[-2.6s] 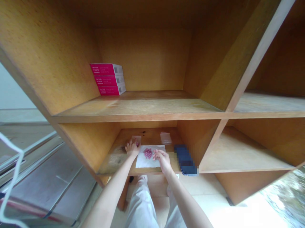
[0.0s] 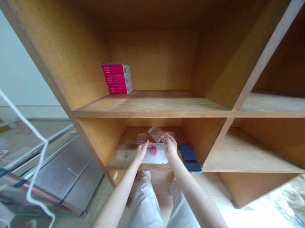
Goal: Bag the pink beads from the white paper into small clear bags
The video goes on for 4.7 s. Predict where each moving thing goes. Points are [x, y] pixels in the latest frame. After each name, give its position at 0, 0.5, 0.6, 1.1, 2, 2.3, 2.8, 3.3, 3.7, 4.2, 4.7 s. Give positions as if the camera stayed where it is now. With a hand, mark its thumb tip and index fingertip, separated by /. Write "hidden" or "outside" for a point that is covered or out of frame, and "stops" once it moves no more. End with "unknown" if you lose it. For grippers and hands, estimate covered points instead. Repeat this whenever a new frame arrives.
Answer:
small clear zip bag: [156, 134] [151, 145] [152, 147] [152, 149] [153, 150] [153, 150] [153, 150] [153, 151] stops
left hand: [148, 141]/[152, 144] [149, 145]/[150, 147] [149, 148]/[150, 150] [149, 147]/[151, 149] [151, 149]/[151, 151] [150, 148]/[150, 151] [151, 150]/[151, 153] [150, 147]/[151, 151] [152, 158]/[156, 144] [151, 157]/[154, 150] [150, 154]/[151, 151]
right hand: [166, 135]/[165, 135] [158, 149]/[157, 147] [158, 148]/[156, 147] [156, 148]/[154, 147] [154, 150]/[152, 151] [153, 150]/[153, 151] [154, 151]/[153, 148] [154, 149]/[150, 150] [150, 152]/[150, 149] [150, 153]/[150, 154] [158, 146]/[156, 145]

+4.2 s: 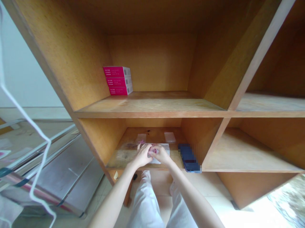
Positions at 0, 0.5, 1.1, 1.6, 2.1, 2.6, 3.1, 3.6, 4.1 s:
small clear zip bag: [152, 152] [150, 150] [145, 149] [147, 151] stops
left hand: [151, 157]/[154, 150] [150, 154]/[151, 150] [146, 151]/[145, 144] [151, 153]/[149, 149] [150, 153]/[147, 148] stops
right hand: [150, 153]/[150, 153] [158, 146]/[156, 145] [159, 147]/[153, 146] [158, 146]/[155, 147] [149, 145]/[149, 145] [152, 144]/[150, 145] [159, 148]/[154, 148] unknown

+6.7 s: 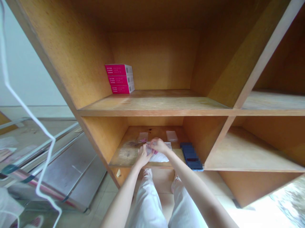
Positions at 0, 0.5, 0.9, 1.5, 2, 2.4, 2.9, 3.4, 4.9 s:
right hand: [151, 146]/[150, 146] [156, 144]/[153, 144] [156, 148]/[155, 150] [151, 145]/[150, 146] [157, 145]/[155, 147] [159, 149]/[159, 152] [158, 148]/[158, 150] [154, 144]/[153, 144] [159, 146]/[158, 148]

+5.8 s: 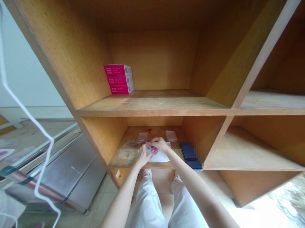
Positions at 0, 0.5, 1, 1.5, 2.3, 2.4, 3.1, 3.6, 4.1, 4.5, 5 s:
small clear zip bag: [148, 149] [148, 150] [148, 149] [148, 149] [148, 151] [148, 150] [148, 150] [148, 150] [149, 151] [149, 149] [155, 152]
left hand: [152, 151]/[149, 146] [152, 152]/[149, 146] [153, 151]/[149, 148] [152, 151]/[149, 148] [151, 153]/[149, 146] [151, 153]/[148, 146] [151, 154]/[148, 146] [151, 153]/[149, 146] [151, 153]/[148, 146] [154, 153]/[147, 142] [153, 145]/[152, 148]
right hand: [152, 144]/[151, 144] [150, 146]/[150, 150] [160, 147]/[158, 149] [159, 146]/[157, 147] [152, 150]/[151, 153] [152, 150]/[151, 154] [152, 150]/[149, 154] [152, 149]/[151, 153] [150, 152]/[150, 154] [153, 148]/[152, 151] [159, 145]/[159, 142]

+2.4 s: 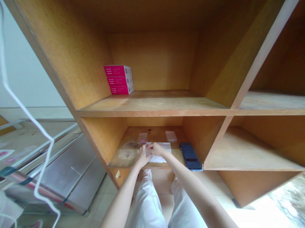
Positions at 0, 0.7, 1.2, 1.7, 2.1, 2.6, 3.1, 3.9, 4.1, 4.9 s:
small clear zip bag: [148, 151] [148, 151] [148, 151] [149, 151] [149, 150] [154, 152] [155, 154] [156, 157] stops
left hand: [151, 153]/[148, 146] [151, 154]/[148, 147] [151, 153]/[149, 147] [150, 153]/[148, 146] [154, 153]/[147, 143] [152, 145]/[152, 149] [153, 149]/[154, 150] [155, 151]/[156, 152] stops
right hand: [151, 150]/[151, 154] [152, 151]/[149, 154] [152, 149]/[150, 154] [150, 153]/[150, 155] [153, 148]/[152, 151] [158, 145]/[159, 142] [160, 148]/[159, 150] [158, 151]/[158, 152] stops

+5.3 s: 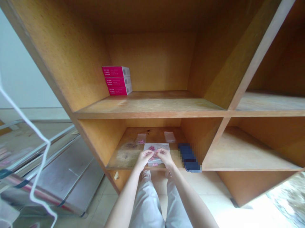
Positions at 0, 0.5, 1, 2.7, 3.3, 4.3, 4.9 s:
small clear zip bag: [155, 158] [155, 158] [154, 156] [141, 137] stops
left hand: [154, 153]/[156, 154] [153, 151]/[155, 152] [151, 150]/[154, 151] [138, 136]/[138, 137] [142, 139]/[138, 135] [147, 142]/[141, 137] [147, 142]/[141, 137]
right hand: [156, 153]/[156, 153] [157, 151]/[157, 153] [159, 150]/[156, 151] [161, 147]/[158, 146] [161, 147]/[158, 146] [165, 140]/[169, 132] [170, 134]/[170, 130]

